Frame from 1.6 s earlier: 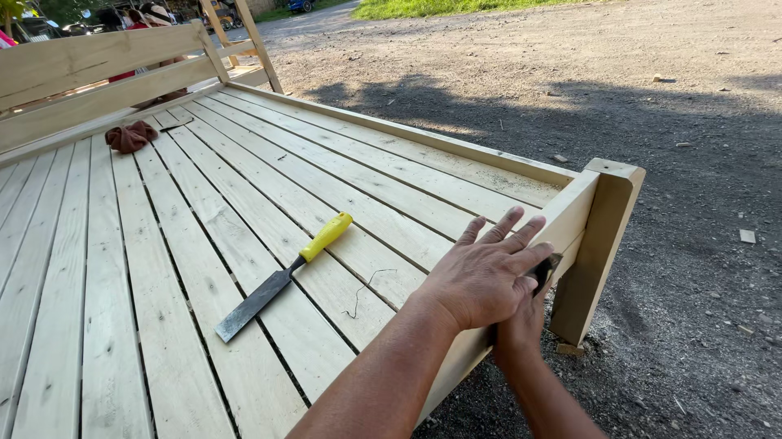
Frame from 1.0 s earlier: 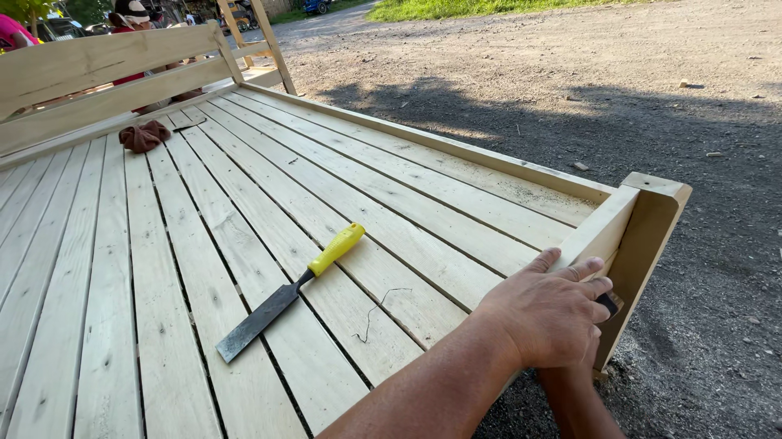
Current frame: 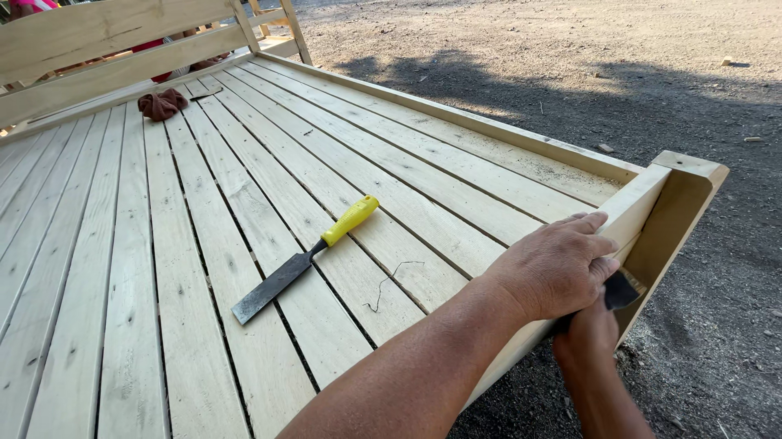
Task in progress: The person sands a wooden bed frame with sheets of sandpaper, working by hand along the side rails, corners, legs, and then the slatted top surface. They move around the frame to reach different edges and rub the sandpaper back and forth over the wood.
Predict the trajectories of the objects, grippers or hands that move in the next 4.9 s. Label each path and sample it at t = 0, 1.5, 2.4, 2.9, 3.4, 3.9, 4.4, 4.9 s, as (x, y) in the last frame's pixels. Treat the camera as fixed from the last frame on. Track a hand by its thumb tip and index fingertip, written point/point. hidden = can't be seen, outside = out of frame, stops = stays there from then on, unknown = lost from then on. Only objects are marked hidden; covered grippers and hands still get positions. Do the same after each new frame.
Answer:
dark sandpaper sheet: (615, 293) (432, 427) outside (416, 421) (480, 331) (553, 224) (630, 160) (659, 166)
left hand: (616, 265)/(613, 248) (447, 329)/(436, 315) (448, 308)/(448, 301) (443, 319)/(446, 314) (432, 309)/(427, 295) (414, 238)/(412, 231) (539, 197)/(521, 208) (553, 193)/(547, 201)
right hand: (601, 280)/(582, 279) (455, 391)/(440, 374) (422, 437)/(405, 421) (405, 414)/(403, 398) (467, 338)/(501, 303) (524, 241)/(506, 211) (633, 181)/(598, 164) (651, 181)/(616, 165)

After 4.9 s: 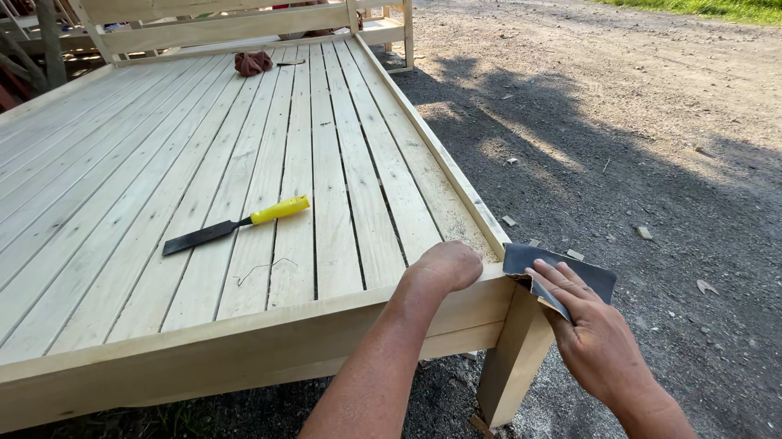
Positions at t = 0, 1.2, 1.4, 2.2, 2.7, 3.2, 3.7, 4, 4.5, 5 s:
dark sandpaper sheet: (556, 277) (557, 286) (522, 237) (575, 265) (570, 251) (573, 258) (539, 250) (526, 336) (518, 303) (526, 337)
left hand: (472, 261)/(475, 265) (465, 267)/(463, 273) (466, 266)/(470, 267) (504, 256)/(499, 255) (510, 257)/(512, 256) (510, 257)/(516, 255) (503, 237)/(487, 238) (504, 222)/(483, 241) (492, 220)/(479, 235) (497, 225)/(481, 237)
right hand: (537, 288)/(522, 258) (546, 299)/(533, 275) (537, 249)/(525, 262) (590, 262)/(557, 276) (598, 257)/(573, 270) (594, 264)/(556, 271) (566, 258)/(526, 262) (531, 306)/(502, 321) (525, 307)/(493, 325) (525, 330)/(501, 330)

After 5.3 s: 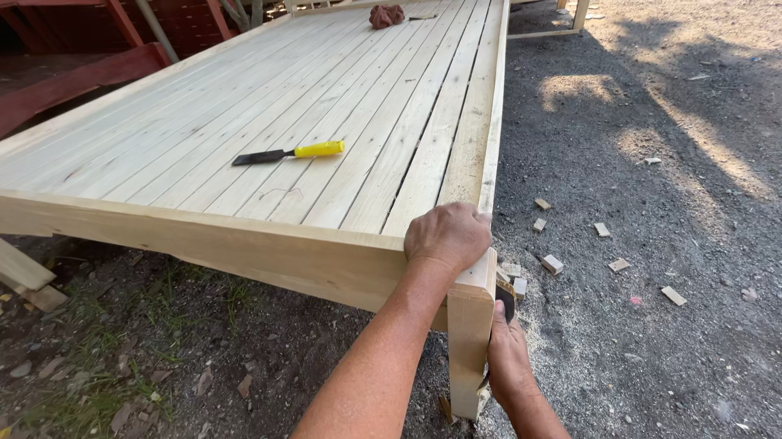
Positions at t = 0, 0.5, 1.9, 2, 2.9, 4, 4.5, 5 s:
dark sandpaper sheet: (503, 307) (510, 336) (505, 366) (507, 340) (513, 303) (518, 339) (520, 307) (520, 259)
left hand: (482, 210)/(473, 223) (494, 222)/(476, 230) (488, 224)/(471, 234) (491, 225)/(472, 233) (485, 227)/(470, 230) (476, 225)/(475, 233) (477, 218)/(480, 223) (473, 216)/(471, 220)
right hand: (500, 311)/(482, 307) (507, 327)/(480, 335) (511, 347)/(490, 336) (509, 323)/(485, 324) (509, 290)/(482, 292) (529, 311)/(505, 300) (516, 291)/(500, 267) (515, 264)/(502, 258)

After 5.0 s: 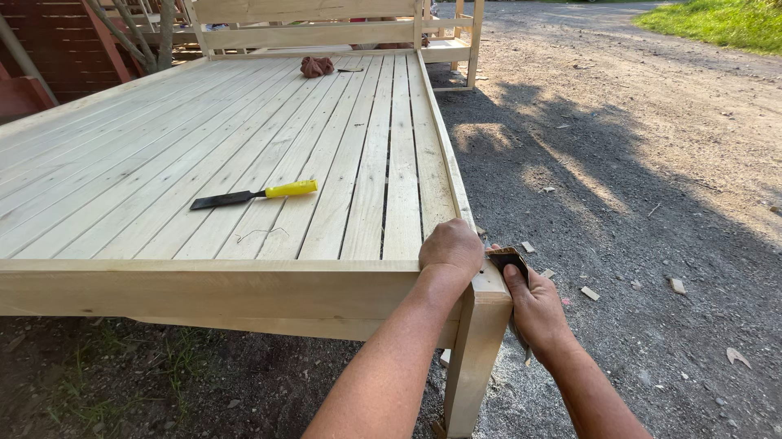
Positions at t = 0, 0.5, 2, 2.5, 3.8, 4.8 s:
dark sandpaper sheet: (510, 266) (513, 271) (492, 375) hidden (483, 367) (465, 341)
left hand: (469, 234)/(463, 238) (464, 238)/(461, 246) (509, 282)/(496, 273) (510, 279)/(489, 274) (505, 264)/(507, 232) (488, 279)/(477, 282)
right hand: (510, 270)/(492, 268) (513, 261)/(490, 263) (483, 356)/(464, 351) (463, 355)/(449, 344) (462, 347)/(448, 341) (463, 328)/(450, 337)

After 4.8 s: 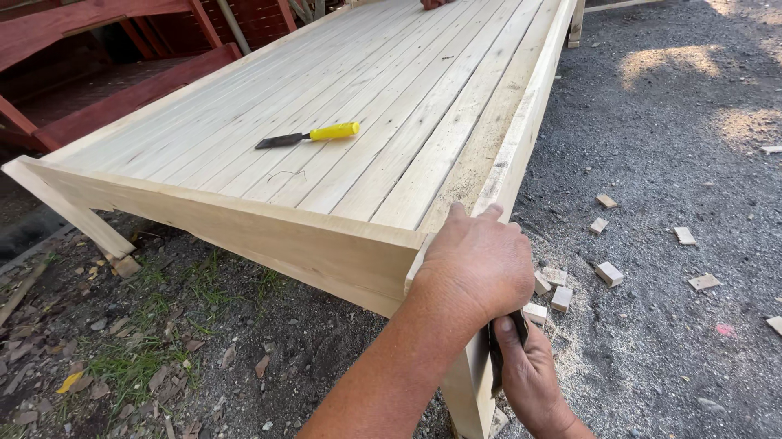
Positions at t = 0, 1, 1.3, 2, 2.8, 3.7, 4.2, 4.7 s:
dark sandpaper sheet: (505, 341) (492, 355) (489, 355) (500, 346) (500, 299) (500, 286) (501, 308) (500, 331)
left hand: (509, 270)/(503, 271) (514, 262)/(513, 258) (514, 259)/(511, 257) (548, 267)/(568, 255) (528, 227)/(545, 208) (523, 201)/(537, 195) (527, 210)/(533, 198) (527, 224)/(532, 211)
right hand: (503, 325)/(489, 330) (491, 363)/(486, 326) (490, 356)/(483, 319) (498, 326)/(478, 315) (494, 284)/(483, 268) (498, 280)/(493, 271) (491, 307)/(486, 305) (485, 330)/(479, 325)

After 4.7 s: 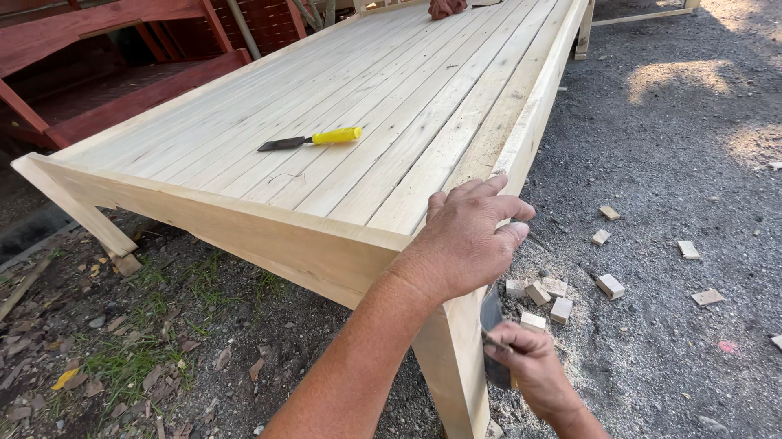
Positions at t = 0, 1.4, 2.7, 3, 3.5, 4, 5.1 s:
dark sandpaper sheet: (495, 339) (524, 433) hidden hidden (507, 419) (500, 422) (496, 249)
left hand: (522, 231)/(528, 218) (542, 348)/(523, 329) (538, 325)/(542, 318) (541, 328)/(545, 324) (538, 333)/(543, 327) (542, 333)/(557, 331) (426, 213)/(439, 203)
right hand: (480, 338)/(474, 333) (483, 389)/(475, 384) (481, 350)/(462, 348) (471, 379)/(464, 364) (468, 371)/(455, 369) (491, 373)/(476, 375) (499, 289)/(491, 246)

